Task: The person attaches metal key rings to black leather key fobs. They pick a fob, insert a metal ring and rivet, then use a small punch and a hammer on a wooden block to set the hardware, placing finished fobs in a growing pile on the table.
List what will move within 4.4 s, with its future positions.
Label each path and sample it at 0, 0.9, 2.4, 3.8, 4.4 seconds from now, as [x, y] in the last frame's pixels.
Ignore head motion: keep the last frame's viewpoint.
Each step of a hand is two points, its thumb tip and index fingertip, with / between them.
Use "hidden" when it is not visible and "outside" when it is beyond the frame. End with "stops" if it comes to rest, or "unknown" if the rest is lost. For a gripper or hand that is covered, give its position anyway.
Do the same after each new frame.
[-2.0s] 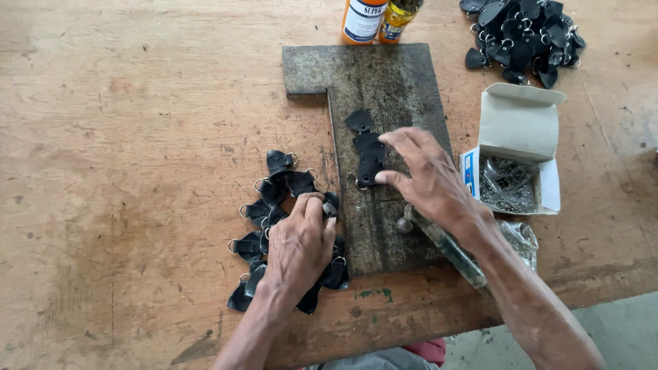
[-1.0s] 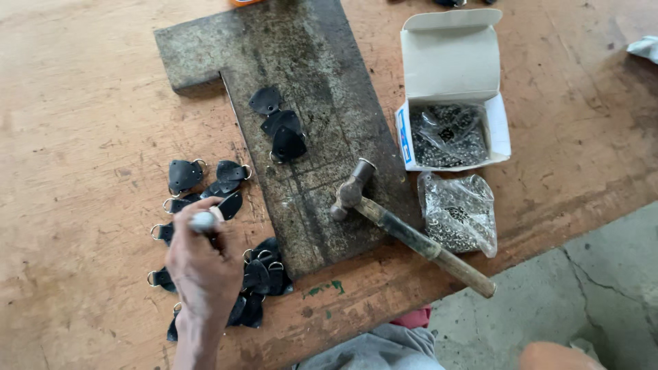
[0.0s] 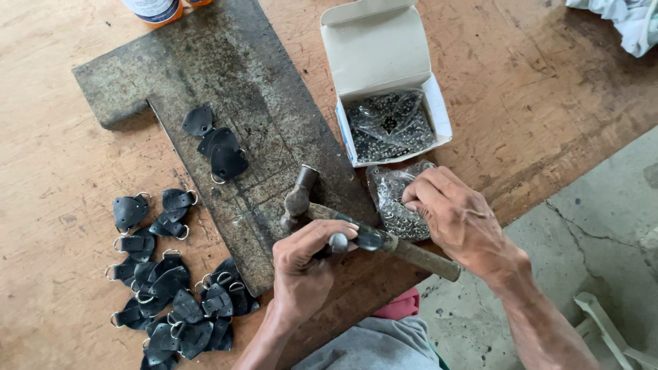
small metal punch: [334, 245] [342, 250] [317, 212] [314, 210] [313, 291]
black leather key fob: [367, 238] [369, 252] [345, 203] [334, 195] [337, 288]
left hand: [340, 247]/[349, 232] [337, 259]/[355, 239] [337, 218]/[338, 207] [337, 212]/[335, 205] [342, 298]/[331, 286]
right hand: [414, 200]/[413, 199] [369, 246]/[367, 215] [398, 112]/[402, 113] [345, 202]/[348, 190] [352, 290]/[363, 263]

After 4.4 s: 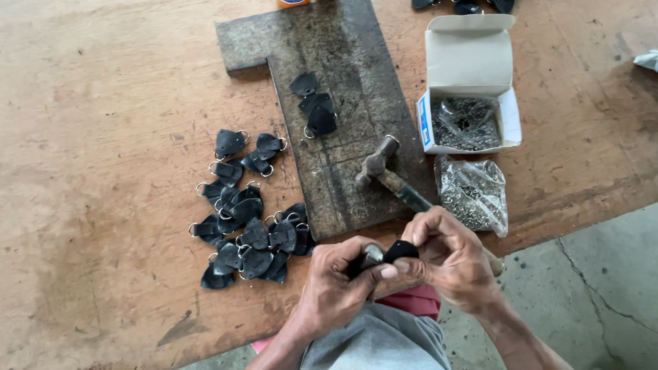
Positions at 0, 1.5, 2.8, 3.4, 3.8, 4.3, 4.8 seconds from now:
ball-peen hammer: [413, 198] [413, 198] [477, 181] [428, 209] [395, 174] [423, 195] [423, 195]
small metal punch: [368, 257] [300, 221] [359, 210] [330, 200] [287, 193] [291, 146] [251, 152]
black leather key fob: [400, 252] [338, 222] hidden [341, 221] [341, 221] [347, 209] [345, 127]
left hand: [396, 267]/[385, 257] [313, 232]/[312, 216] [356, 222]/[353, 205] [342, 210]/[338, 201] [300, 205]/[294, 193] [278, 153]/[276, 156] [267, 150]/[260, 142]
right hand: [403, 265]/[417, 245] [348, 242]/[344, 198] [500, 236]/[494, 221] [431, 233]/[425, 214] [397, 187]/[395, 153] [354, 213]/[347, 205] [445, 158]/[440, 145]

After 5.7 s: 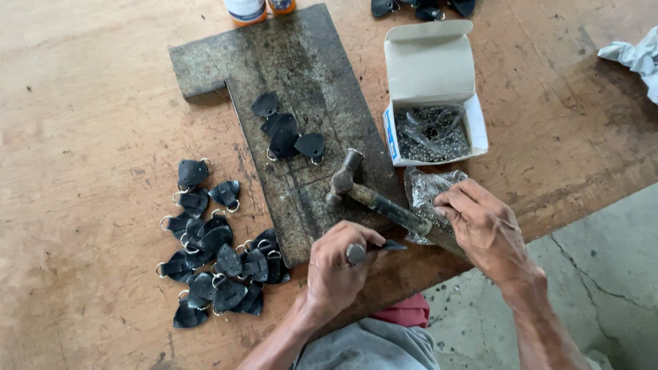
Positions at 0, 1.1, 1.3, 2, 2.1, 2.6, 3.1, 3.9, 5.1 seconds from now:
small metal punch: [355, 254] [351, 264] [352, 265] [352, 271] [353, 275] [359, 286] [357, 284] [353, 292] [333, 231]
black leather key fob: [391, 246] [393, 245] [394, 245] [399, 251] [400, 254] [392, 260] [390, 259] [386, 262] [381, 215]
left hand: [376, 248]/[358, 250] [375, 252]/[359, 257] [377, 252]/[360, 258] [379, 261]/[361, 264] [382, 262]/[362, 265] [375, 269]/[363, 270] [370, 272]/[359, 268] [369, 284]/[355, 274] [362, 229]/[348, 233]
right hand: [440, 209]/[440, 202] [444, 213]/[444, 205] [440, 211]/[439, 206] [440, 212]/[437, 208] [416, 231]/[413, 226] [392, 249]/[394, 240] [388, 253]/[387, 243] [385, 255]/[386, 246] [441, 136]/[438, 138]

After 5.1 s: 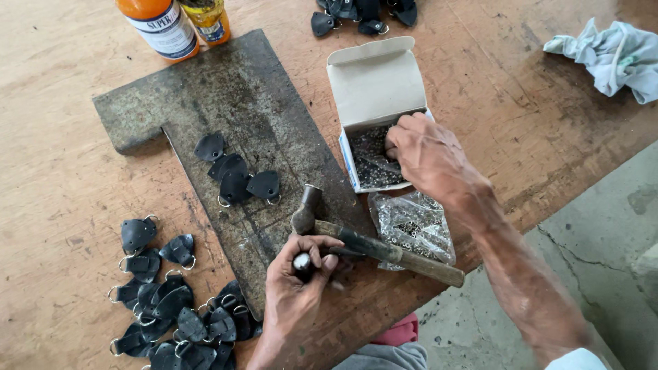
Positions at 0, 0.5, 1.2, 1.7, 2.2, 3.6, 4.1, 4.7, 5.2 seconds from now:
ball-peen hammer: [368, 247] [368, 247] [368, 247] [368, 247] [368, 247] [368, 247] [368, 247] [336, 221] [373, 287]
small metal punch: [302, 264] [300, 261] [270, 280] [276, 308] [269, 315] [207, 299] [257, 271] [283, 269] [293, 259]
black leather key fob: [347, 245] [345, 241] [313, 251] [318, 285] [305, 296] [280, 278] [285, 281] [285, 286] hidden
left hand: [333, 258]/[318, 264] [330, 253]/[312, 264] [311, 267]/[287, 278] [318, 300]/[296, 299] [308, 308]/[286, 312] [224, 306]/[226, 280] [274, 284]/[273, 273] [284, 281]/[280, 263] [294, 271]/[285, 254]
right hand: [402, 146]/[399, 147] [398, 162]/[399, 157] [327, 261]/[318, 258] [335, 284]/[329, 268] [326, 298]/[314, 279] [299, 299]/[282, 244] [299, 299]/[278, 243] [341, 224]/[348, 191] [393, 307]/[387, 276]

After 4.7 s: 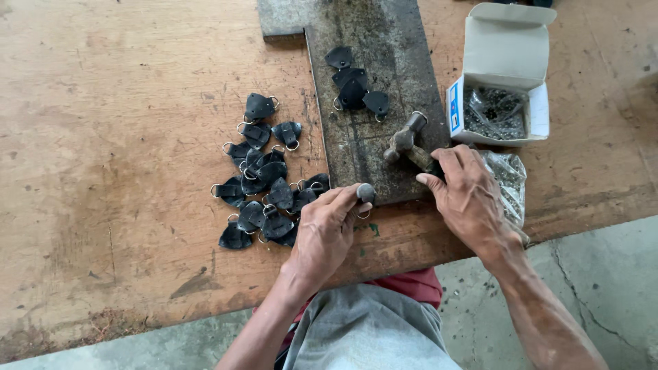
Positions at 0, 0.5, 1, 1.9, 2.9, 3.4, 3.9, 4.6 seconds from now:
ball-peen hammer: [430, 164] [456, 222] [595, 247] [415, 166] [443, 200] stops
small metal punch: [365, 193] [376, 188] [380, 188] [361, 213] [298, 161] [274, 168] [378, 210] [402, 236]
black leather key fob: [362, 209] hidden hidden [378, 213] [377, 111] [361, 100] stops
black leather key fob: [287, 133] [287, 133] [287, 133] [287, 133] [289, 132] [301, 130] [433, 197] [459, 216]
left hand: [360, 204]/[367, 185] [371, 200]/[370, 181] [373, 199]/[372, 181] [363, 215]/[359, 210] [302, 167]/[294, 140] [283, 158]/[285, 139] [402, 215]/[409, 202] [408, 236]/[427, 221]
right hand: [419, 179]/[436, 151] [460, 253]/[456, 231] [608, 216]/[608, 195] [408, 206]/[410, 178] [384, 133]/[383, 116] [429, 134]/[423, 117] [480, 201]/[478, 192] [479, 209]/[475, 206]

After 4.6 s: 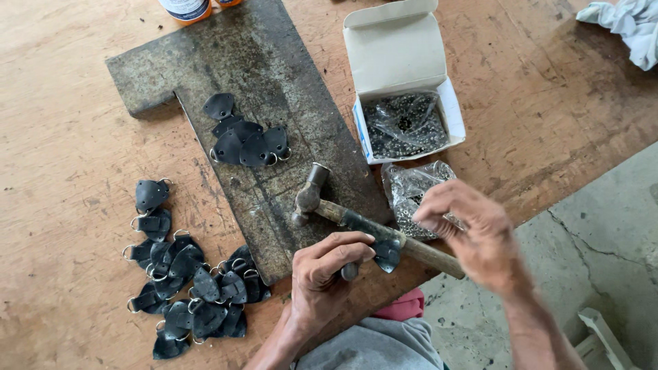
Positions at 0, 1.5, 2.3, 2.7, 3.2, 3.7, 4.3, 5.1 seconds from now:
small metal punch: [349, 271] [327, 229] [328, 222] [321, 218] [324, 219] [324, 223] [327, 225] [325, 277]
black leather key fob: [386, 254] [364, 211] [365, 205] [355, 205] [350, 205] [344, 201] [351, 208] [343, 266]
left hand: [356, 267]/[368, 250] [358, 227]/[354, 219] [356, 223]/[355, 216] [349, 220]/[348, 214] [353, 222]/[353, 214] [352, 220]/[345, 208] [357, 224]/[354, 211] [348, 268]/[337, 260]
right hand: [419, 218]/[415, 216] [413, 131]/[407, 130] [417, 114]/[418, 117] [407, 168]/[403, 165] [363, 218]/[362, 210] [360, 209]/[360, 201] [364, 215]/[361, 208] [368, 260]/[362, 246]

